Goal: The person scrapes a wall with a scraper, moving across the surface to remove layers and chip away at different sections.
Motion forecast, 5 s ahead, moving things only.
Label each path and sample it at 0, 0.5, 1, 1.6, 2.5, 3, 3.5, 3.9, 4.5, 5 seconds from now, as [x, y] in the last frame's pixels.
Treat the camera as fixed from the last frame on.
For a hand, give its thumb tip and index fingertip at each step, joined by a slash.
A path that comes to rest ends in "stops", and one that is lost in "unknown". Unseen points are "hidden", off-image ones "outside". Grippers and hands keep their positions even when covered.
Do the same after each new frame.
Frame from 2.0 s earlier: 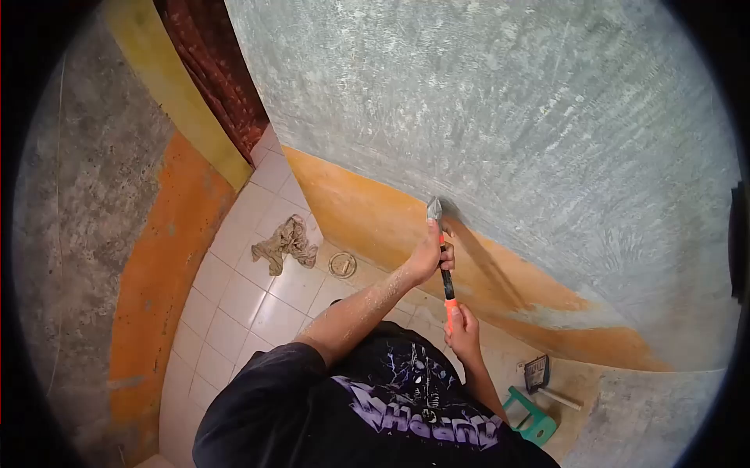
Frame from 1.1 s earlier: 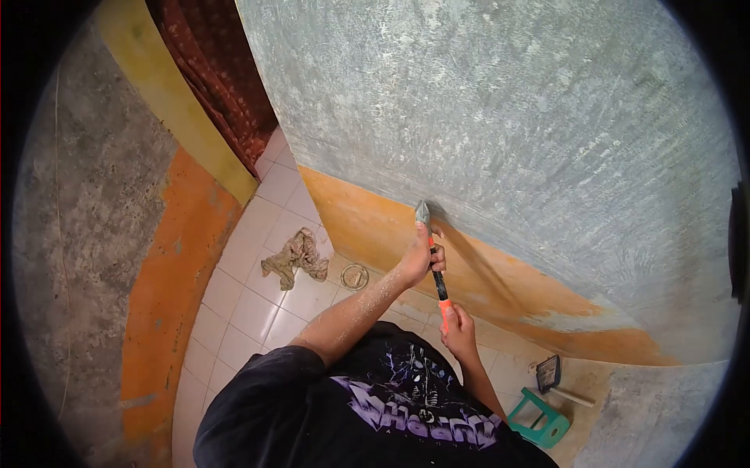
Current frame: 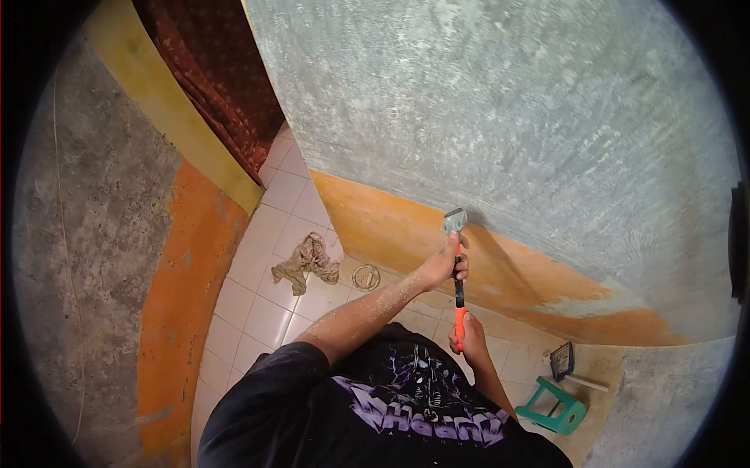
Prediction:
orange and black wall scraper: [458, 281] [483, 281] [484, 279] [472, 269] [454, 261] [486, 276] [484, 275] [477, 270] [480, 274] [463, 264]
left hand: [453, 230]/[466, 249] [479, 236]/[490, 254] [479, 235]/[491, 252] [462, 227]/[477, 242] [435, 217]/[457, 229] [476, 234]/[492, 249] [472, 234]/[489, 248] [460, 227]/[479, 240] [469, 233]/[486, 245] [449, 224]/[467, 235]
right hand: [468, 311]/[454, 322] [490, 313]/[480, 324] [492, 312]/[484, 325] [486, 304]/[478, 316] [470, 295]/[468, 306] [495, 311]/[490, 324] [494, 310]/[488, 322] [489, 304]/[484, 315] [490, 308]/[483, 318] [475, 299]/[471, 307]

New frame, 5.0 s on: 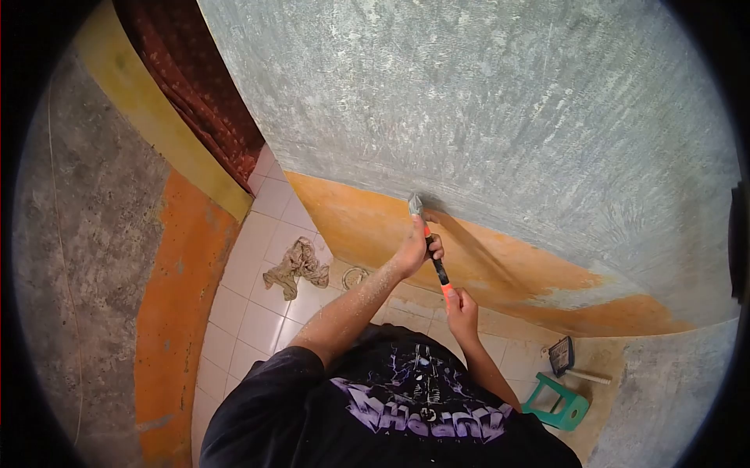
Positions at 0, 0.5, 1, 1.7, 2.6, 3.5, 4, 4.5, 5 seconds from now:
orange and black wall scraper: [435, 254] [444, 259] [453, 265] [452, 261] [426, 250] [434, 255] [427, 251] [430, 255] [424, 254]
left hand: [415, 213]/[437, 224] [428, 218]/[448, 230] [435, 221]/[457, 233] [434, 219]/[455, 232] [403, 211]/[429, 222] [416, 213]/[436, 227] [405, 208]/[428, 222] [409, 212]/[432, 228] [401, 212]/[426, 225]
right hand: [451, 291]/[448, 299] [459, 296]/[455, 305] [466, 300]/[463, 309] [467, 295]/[463, 306] [446, 286]/[447, 296] [450, 290]/[446, 304] [445, 287]/[442, 300] stops

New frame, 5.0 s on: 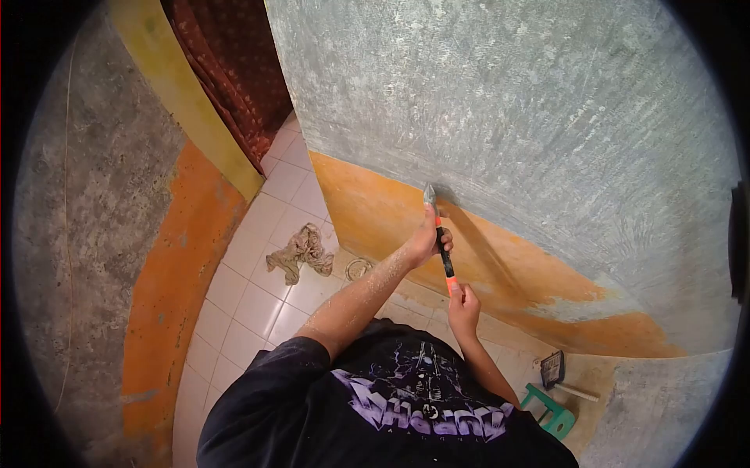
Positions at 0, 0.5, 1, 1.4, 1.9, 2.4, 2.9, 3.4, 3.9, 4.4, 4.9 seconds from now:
orange and black wall scraper: [443, 247] [451, 249] [449, 249] [449, 250] [474, 261] [480, 263] [462, 254] [448, 243] [432, 234] [384, 212] [420, 241]
left hand: [426, 204]/[447, 219] [437, 205]/[456, 221] [436, 206]/[454, 222] [436, 207]/[454, 223] [459, 212]/[475, 230] [469, 217]/[482, 235] [449, 208]/[465, 224] [429, 199]/[449, 211] [411, 191]/[432, 204] [358, 172]/[383, 182] [410, 194]/[423, 209]
right hand: [455, 286]/[454, 296] [463, 283]/[458, 295] [459, 285]/[455, 297] [458, 284]/[455, 295] [486, 300]/[482, 308] [489, 302]/[486, 310] [473, 293]/[471, 300] [463, 283]/[464, 290] [447, 275]/[451, 285] [404, 246]/[411, 255] [432, 281]/[428, 285]

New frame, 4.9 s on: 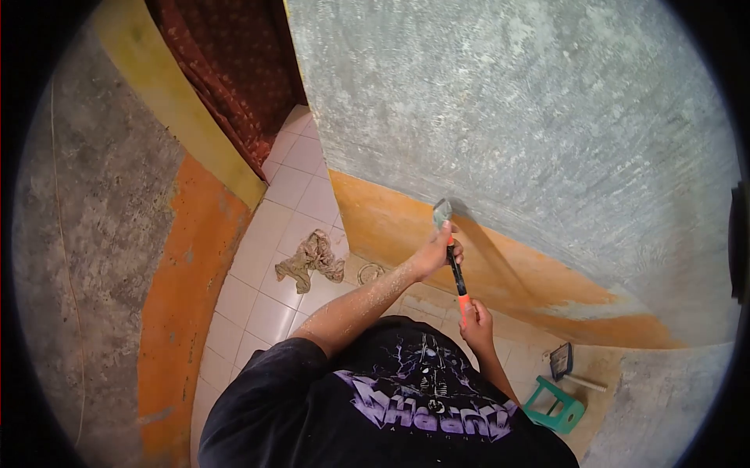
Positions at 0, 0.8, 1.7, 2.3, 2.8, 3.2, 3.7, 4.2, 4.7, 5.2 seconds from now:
orange and black wall scraper: [455, 266] [460, 263] [457, 259] [422, 245] [405, 239] [349, 213] [423, 258] [424, 254] [421, 250] [401, 237]
left hand: [446, 221]/[457, 233] [455, 224]/[462, 234] [454, 220]/[461, 231] [414, 205]/[422, 215] [396, 197]/[405, 208] [334, 174]/[345, 182] [426, 224]/[426, 234] [428, 220]/[427, 229] [420, 214]/[420, 225] [401, 203]/[405, 211]
right hand: [466, 304]/[461, 306] [469, 303]/[468, 304] [471, 298]/[468, 300] [437, 283]/[437, 287] [419, 277]/[421, 282] [367, 247]/[372, 250] [431, 297]/[425, 303] [433, 290]/[430, 298] [432, 284]/[429, 293] [423, 278]/[420, 285]

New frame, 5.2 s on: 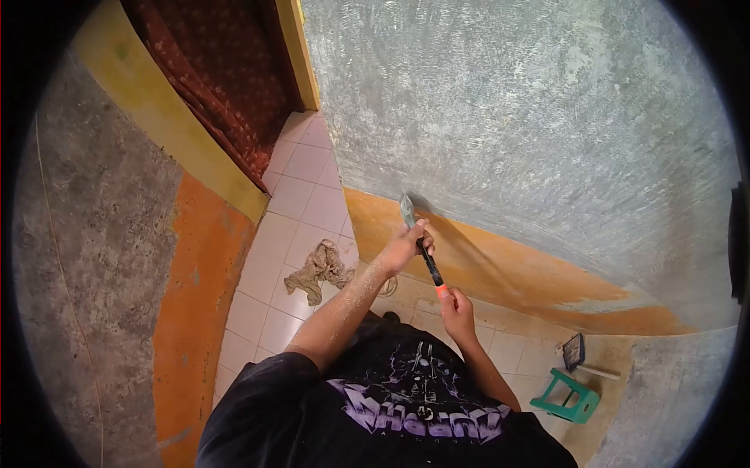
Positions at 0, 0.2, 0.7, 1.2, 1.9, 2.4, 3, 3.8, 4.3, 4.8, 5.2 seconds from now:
orange and black wall scraper: [425, 255] [444, 266] [438, 263] [439, 264] [442, 265] [445, 265] [427, 256] [393, 261] [429, 308] [430, 346] [507, 393]
left hand: [426, 222]/[429, 229] [442, 231]/[443, 240] [438, 229]/[438, 239] [436, 230]/[435, 241] [440, 230]/[441, 238] [444, 231]/[445, 239] [423, 221]/[427, 229] [387, 230]/[388, 239] [431, 279]/[430, 290] [430, 310]/[442, 321] [518, 363]/[524, 374]
right hand: [449, 294]/[446, 301] [455, 301]/[452, 309] [453, 298]/[450, 305] [450, 298]/[447, 305] [454, 300]/[451, 308] [460, 301]/[457, 309] [445, 293]/[443, 302] [413, 296]/[412, 306] [438, 343]/[435, 350] [434, 381]/[429, 384] [494, 430]/[493, 420]

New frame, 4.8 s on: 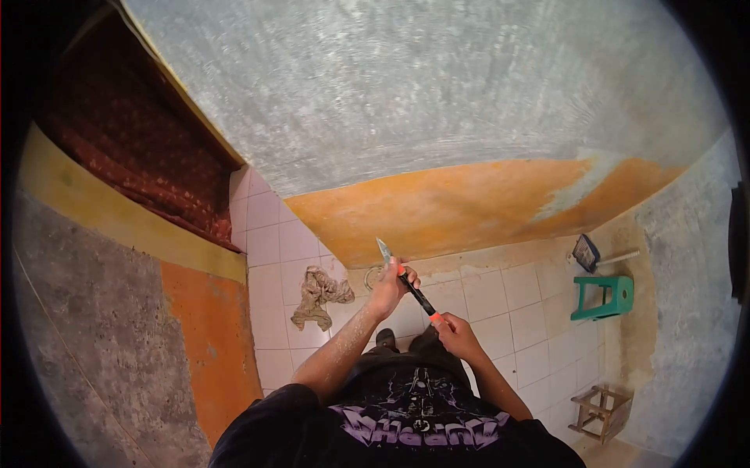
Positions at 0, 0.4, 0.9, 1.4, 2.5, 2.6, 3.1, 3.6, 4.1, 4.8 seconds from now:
orange and black wall scraper: [414, 290] [509, 298] [594, 269] [604, 214] [602, 192] stops
left hand: [392, 256]/[410, 262] [499, 263]/[514, 272] [584, 230]/[596, 238] [593, 179]/[604, 190] [588, 167]/[597, 173] stops
right hand: [437, 322]/[436, 328] [521, 341]/[515, 332] [600, 297]/[591, 303] [610, 237]/[603, 245] [610, 210]/[609, 219] stops

